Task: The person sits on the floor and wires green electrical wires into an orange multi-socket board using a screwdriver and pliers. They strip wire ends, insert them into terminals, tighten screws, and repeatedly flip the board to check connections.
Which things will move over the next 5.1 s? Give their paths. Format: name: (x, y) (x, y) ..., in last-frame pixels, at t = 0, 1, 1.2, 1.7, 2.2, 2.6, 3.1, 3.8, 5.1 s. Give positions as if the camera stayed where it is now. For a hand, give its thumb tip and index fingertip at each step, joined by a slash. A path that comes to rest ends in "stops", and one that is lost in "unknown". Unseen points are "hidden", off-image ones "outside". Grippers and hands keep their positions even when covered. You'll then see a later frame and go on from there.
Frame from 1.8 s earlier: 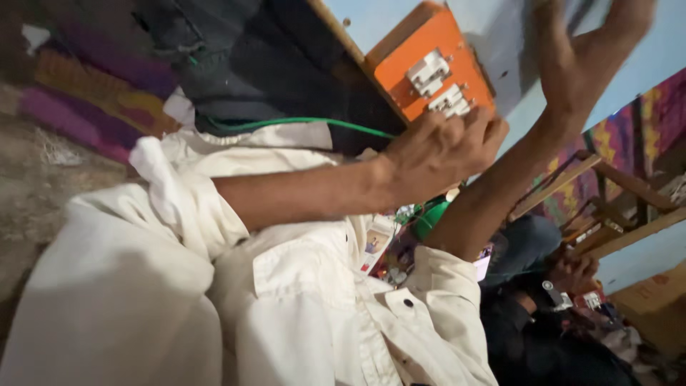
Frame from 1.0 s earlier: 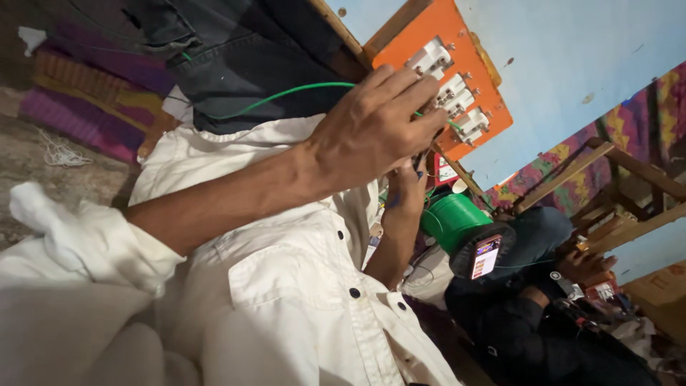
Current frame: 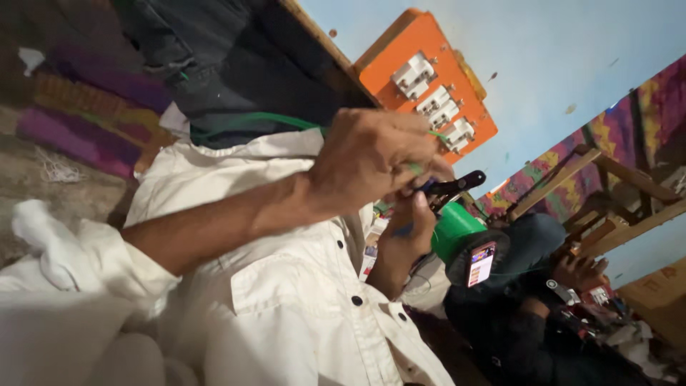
blue-handled wire stripper pliers: (437, 193) (468, 186) (461, 186) (498, 204) (493, 80) stops
yellow-handled screwdriver: (469, 77) (469, 77) (469, 77) (469, 77) (489, 108) (502, 129) (480, 185) (447, 184) (494, 182)
long green wire: (273, 117) (298, 118) (295, 114) (295, 120) (287, 124) (264, 111) (286, 113) (279, 107) (276, 112)
orange multi-socket board: (429, 91) (429, 91) (429, 91) (429, 91) (429, 91) (404, 102) (411, 99) (415, 103) (415, 104)
left hand: (436, 164)/(432, 157) (457, 160)/(475, 132) (458, 163)/(467, 140) (483, 183)/(469, 136) (464, 148)/(462, 111) (438, 128)/(454, 106) (441, 127)/(440, 121) (419, 130)/(445, 108) (446, 141)/(446, 109)
right hand: (417, 203)/(428, 181) (455, 173)/(478, 159) (445, 175)/(461, 157) (469, 195)/(482, 176) (506, 90)/(490, 72) (516, 112)/(513, 101) (469, 159)/(474, 152) (435, 142)/(438, 155) (504, 205)/(555, 223)

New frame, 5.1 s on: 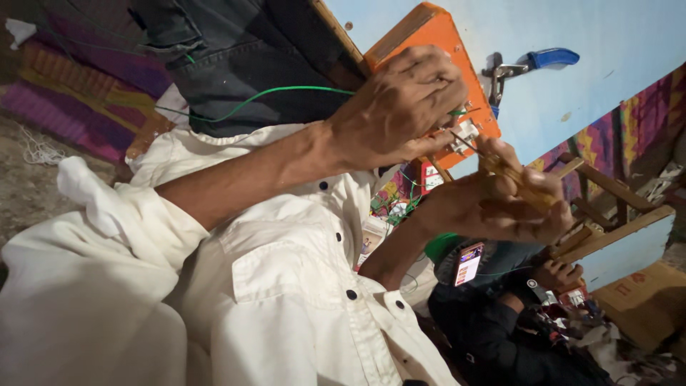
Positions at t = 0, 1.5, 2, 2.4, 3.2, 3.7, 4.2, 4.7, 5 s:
blue-handled wire stripper pliers: (508, 73) (508, 73) (508, 73) (508, 73) (508, 73) (508, 73) (508, 73) (508, 73) (551, 119)
yellow-handled screwdriver: (504, 169) (489, 161) (477, 163) (486, 157) (491, 153) (486, 158) (476, 155) hidden hidden
long green wire: (284, 89) (270, 90) (272, 88) (264, 147) (268, 142) (273, 136) (278, 138) (281, 136) (258, 122)
left hand: (452, 131)/(457, 97) (437, 117)/(458, 81) (446, 146)/(453, 88) (411, 120)/(425, 97) (414, 109)/(417, 101) (430, 124)/(471, 85) (417, 123)/(468, 82) (448, 122)/(470, 69) (398, 104)/(414, 65)
right hand: (508, 194)/(559, 214) (501, 163)/(548, 178) (498, 189)/(491, 184) (505, 181)/(514, 174) (527, 183)/(539, 168) (517, 175)/(541, 168) (500, 175)/(523, 167) (527, 92)/(536, 54) (547, 115)/(559, 112)

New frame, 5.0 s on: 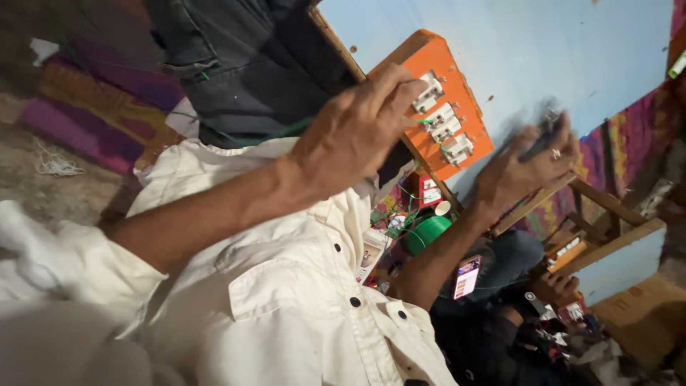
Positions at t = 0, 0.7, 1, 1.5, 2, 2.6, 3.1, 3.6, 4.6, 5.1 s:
blue-handled wire stripper pliers: (544, 134) (397, 157) (388, 170) (420, 171) (434, 162) (429, 168) (523, 73) (497, 73) stops
yellow-handled screwdriver: hidden hidden hidden hidden hidden hidden hidden (553, 169) (426, 161) (454, 148)
long green wire: (273, 134) (236, 141) (235, 143) (250, 146) (299, 125) (279, 112) (280, 98) (281, 102) (224, 120) (208, 123)
left hand: (402, 119)/(417, 84) (404, 105)/(404, 78) (406, 134)/(391, 98) (405, 140)/(375, 117) (418, 123)/(428, 108) (439, 146)/(447, 107) (436, 113)/(424, 68) (434, 110)/(440, 40) (410, 104)/(420, 61) (416, 118)/(429, 72)
right hand: (541, 131)/(553, 128) (393, 147)/(384, 134) (371, 164)/(386, 143) (393, 182)/(398, 163) (409, 165)/(448, 142) (417, 161)/(424, 162) (516, 110)/(533, 95) (581, 198)/(613, 176) (414, 118)/(428, 122) (407, 125)/(456, 112)

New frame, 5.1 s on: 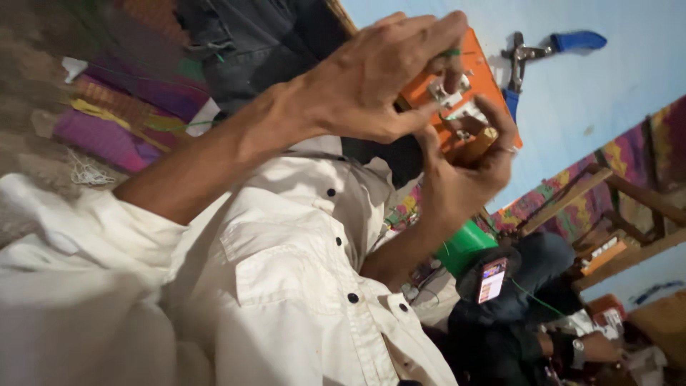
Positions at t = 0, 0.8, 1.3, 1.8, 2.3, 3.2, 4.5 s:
yellow-handled screwdriver: (477, 142) (508, 135) (485, 130) (482, 130) (565, 206) (528, 208) (531, 209)
long green wire: (209, 122) (212, 119) (215, 115) (219, 116) (303, 110) (313, 132) (310, 140)
left hand: (433, 110)/(447, 57) (446, 106)/(456, 49) (439, 79)/(441, 55) (428, 89)/(468, 55) (461, 133)/(480, 124) (488, 170)/(508, 147) (457, 161)/(486, 148)
right hand: (423, 119)/(479, 102) (526, 167)/(599, 164) (533, 161)/(568, 159) (518, 154)/(542, 139) (604, 252)/(654, 251) (549, 257)/(559, 235) (561, 252)/(584, 241)

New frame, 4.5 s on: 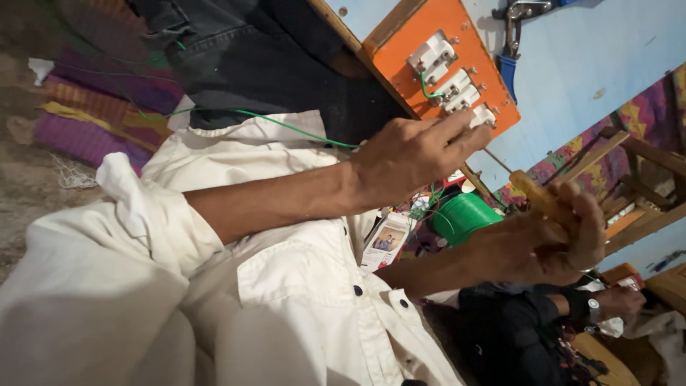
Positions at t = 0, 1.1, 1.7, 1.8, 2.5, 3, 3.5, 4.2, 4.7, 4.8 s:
blue-handled wire stripper pliers: (517, 15) (517, 15) (517, 15) (517, 15) (568, 150) (380, 174) (413, 138) (444, 186) (498, 188) (495, 188)
yellow-handled screwdriver: (532, 190) (532, 197) (620, 185) (612, 113) (484, 50) stops
long green wire: (289, 127) (301, 119) (292, 116) (303, 115) (242, 116) (226, 6) (218, 74) (222, 88) (276, 109) (271, 101)
left hand: (452, 138)/(482, 121) (467, 137)/(492, 126) (475, 128)/(484, 120) (478, 137)/(479, 128) (382, 157)/(402, 111) (394, 88)/(386, 77) (419, 114)/(422, 95) (408, 127)/(388, 96) (498, 147)/(506, 128) (490, 142)/(500, 124)
right hand: (570, 231)/(595, 219) (559, 222)/(600, 213) (610, 153)/(636, 134) (605, 110)/(629, 84) (580, 167)/(623, 135) (384, 140)/(363, 117) (390, 145)/(400, 125) (401, 188)/(426, 168) (463, 181)/(520, 164) (459, 182)/(512, 166)

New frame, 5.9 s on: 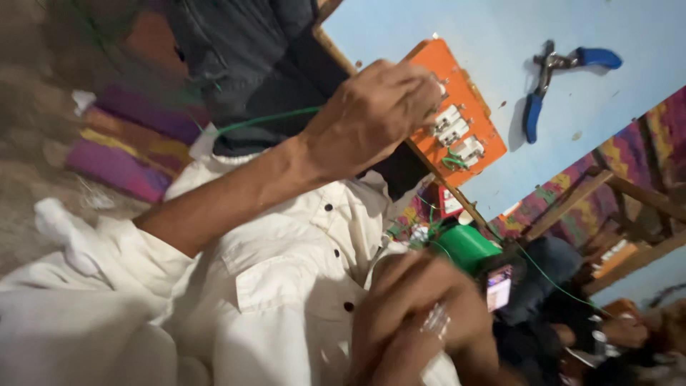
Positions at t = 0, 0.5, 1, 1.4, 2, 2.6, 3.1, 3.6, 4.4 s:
long green wire: (273, 117) (281, 119) hidden hidden hidden hidden hidden hidden (293, 123)
orange multi-socket board: (448, 116) (463, 129) (442, 133) (439, 128) (442, 130) (430, 124) (438, 126) (455, 123) (447, 122)
smartphone with lit screen: (497, 287) (497, 287) (382, 263) (397, 212) (394, 209) (404, 205) (399, 201) hidden hidden
left hand: (426, 121)/(427, 95) (426, 119)/(411, 105) (401, 112)/(389, 108) (396, 106)/(365, 103) (392, 111)/(373, 103) (386, 100)/(367, 81) (381, 106)/(384, 91) (397, 116)/(380, 106) (354, 107)/(345, 108)
right hand: (508, 364)/(399, 348) (448, 363)/(395, 309) (401, 271)/(393, 246) (397, 212)/(409, 196) (385, 212)/(413, 198) (391, 186)/(421, 201) (396, 174)/(421, 198) (533, 204)/(536, 194) (530, 221)/(519, 197)

